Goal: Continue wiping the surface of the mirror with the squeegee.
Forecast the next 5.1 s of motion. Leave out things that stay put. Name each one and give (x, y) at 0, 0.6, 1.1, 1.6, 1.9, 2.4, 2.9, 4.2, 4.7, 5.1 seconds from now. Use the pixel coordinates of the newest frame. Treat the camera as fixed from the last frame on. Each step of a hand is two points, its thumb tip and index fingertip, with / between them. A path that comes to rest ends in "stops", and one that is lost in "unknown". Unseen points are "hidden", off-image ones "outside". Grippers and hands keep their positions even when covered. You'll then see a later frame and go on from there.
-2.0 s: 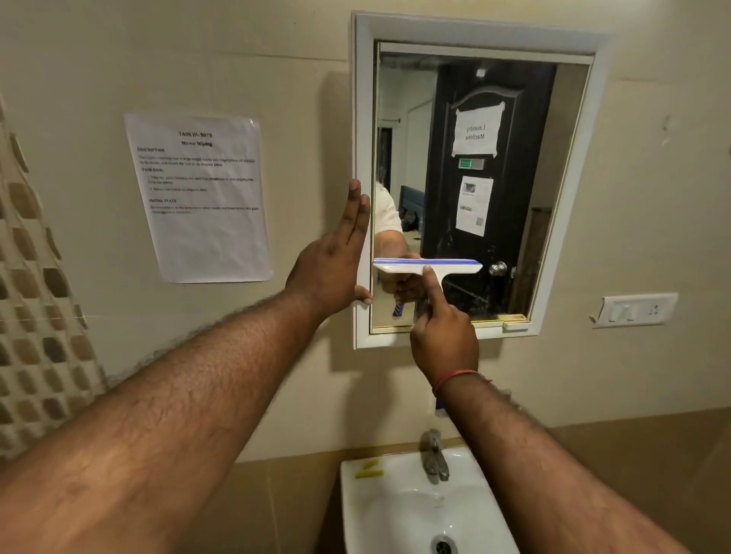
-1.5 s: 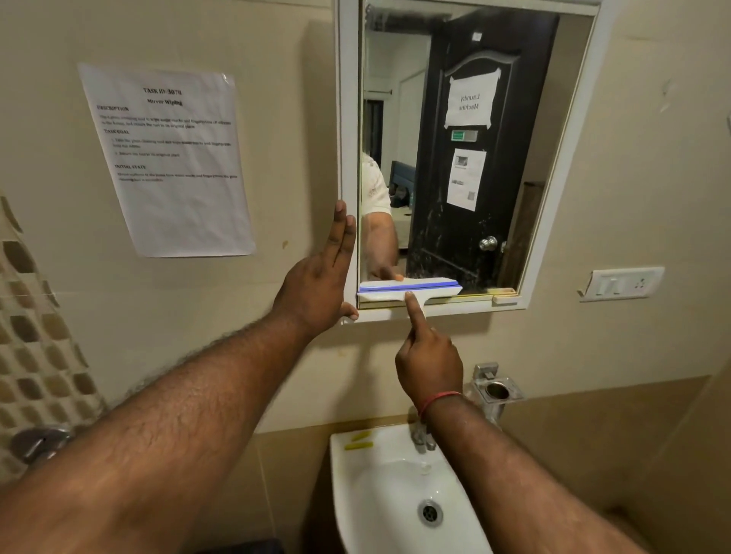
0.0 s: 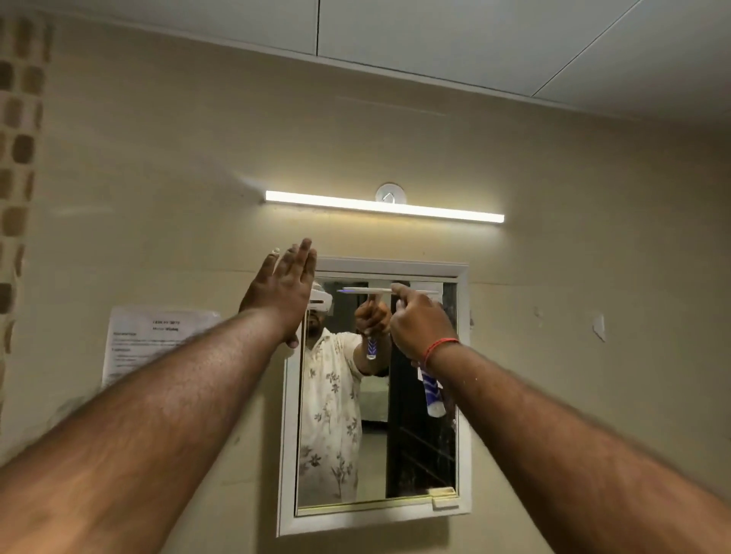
white and blue squeegee: (400, 292) (395, 281) (394, 282) (390, 313) (388, 344) (386, 402) (387, 473) (399, 493) (420, 328) (417, 286)
left hand: (301, 345)/(305, 244) (290, 361)/(306, 251) (291, 369)/(307, 255) (293, 375)/(309, 270) (300, 391)/(307, 292) (300, 420)/(300, 324) (272, 511)/(289, 399) (305, 494)/(314, 415) (318, 359)/(322, 265) (305, 346)/(313, 248)
right hand: (400, 303)/(391, 284) (394, 293)/(391, 276) (390, 293)/(388, 275) (384, 331)/(382, 307) (387, 364)/(382, 331) (383, 429)/(383, 385) (386, 502)/(386, 454) (400, 504)/(401, 498) (423, 333)/(410, 320) (414, 294)/(408, 288)

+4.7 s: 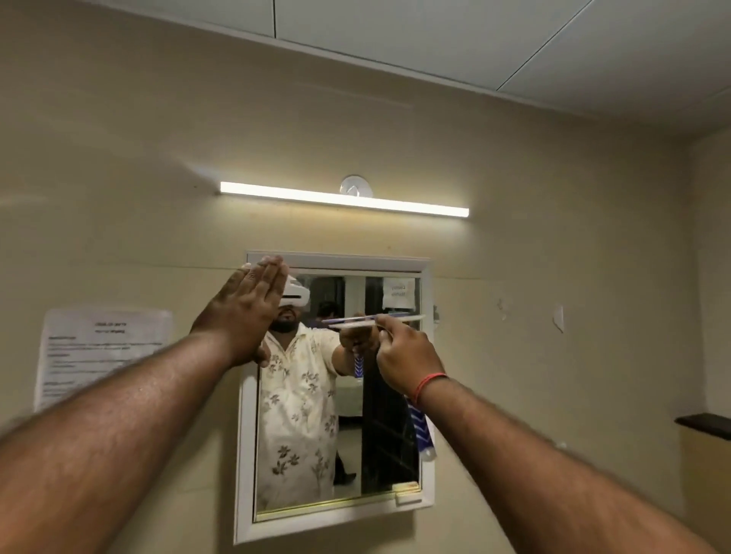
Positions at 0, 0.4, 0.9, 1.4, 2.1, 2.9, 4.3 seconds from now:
white and blue squeegee: (380, 324) (378, 281) (379, 278) (381, 283) (380, 293) (379, 386) (379, 498)
left hand: (276, 358)/(279, 261) (262, 345)/(269, 243) (265, 345)/(269, 243) (269, 347)/(270, 243) (270, 349)/(258, 262) (260, 418)/(248, 352) outside/(244, 490)
right hand: (383, 330)/(371, 316) (375, 290)/(370, 284) (377, 280)/(377, 266) (381, 284)/(380, 270) (380, 295)/(381, 280) (377, 390)/(371, 369) (379, 504)/(378, 481)

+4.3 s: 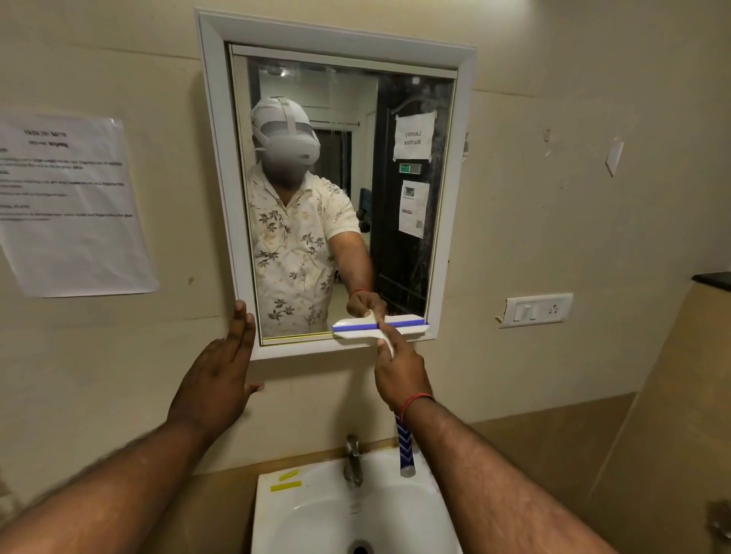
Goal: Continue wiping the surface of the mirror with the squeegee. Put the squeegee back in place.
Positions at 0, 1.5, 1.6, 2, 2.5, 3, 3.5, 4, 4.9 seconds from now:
white and blue squeegee: (383, 332) hidden (379, 355) (385, 176) (411, 151) (279, 323) outside outside outside

